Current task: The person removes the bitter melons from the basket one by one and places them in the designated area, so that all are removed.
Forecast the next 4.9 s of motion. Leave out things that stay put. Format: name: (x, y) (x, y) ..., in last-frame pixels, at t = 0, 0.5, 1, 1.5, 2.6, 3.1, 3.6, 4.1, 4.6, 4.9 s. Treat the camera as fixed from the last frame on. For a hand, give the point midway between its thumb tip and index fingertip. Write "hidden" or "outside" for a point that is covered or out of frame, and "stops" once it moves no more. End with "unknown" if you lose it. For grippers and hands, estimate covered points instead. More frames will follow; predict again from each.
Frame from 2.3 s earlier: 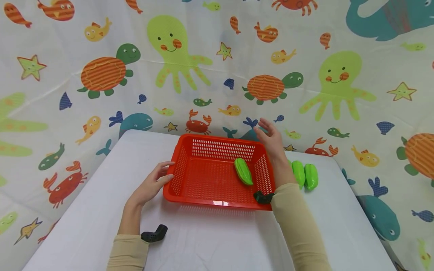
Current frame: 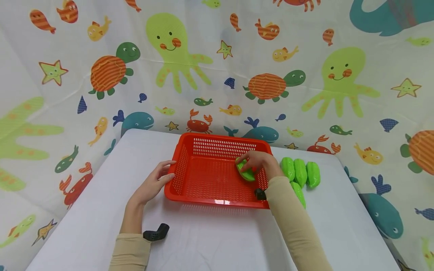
green bitter melon: (245, 170) (245, 172) (246, 173) (246, 173) (246, 172) (243, 169) (243, 163) (253, 151) (271, 160) (282, 166)
right hand: (235, 168) (235, 169) (235, 170) (235, 170) (235, 169) (233, 166) (233, 158) (244, 145) (262, 154) (277, 159)

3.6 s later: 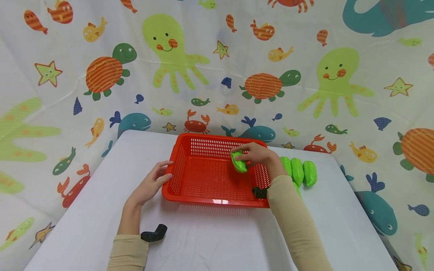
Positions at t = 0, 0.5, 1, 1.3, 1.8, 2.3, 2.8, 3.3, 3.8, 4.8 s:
green bitter melon: (239, 161) (249, 149) (265, 157) (277, 164) (304, 182) (314, 198) (311, 204) (309, 204) (308, 202) (308, 200)
right hand: (230, 156) (240, 143) (258, 152) (272, 157) (302, 175) (309, 191) (304, 197) stops

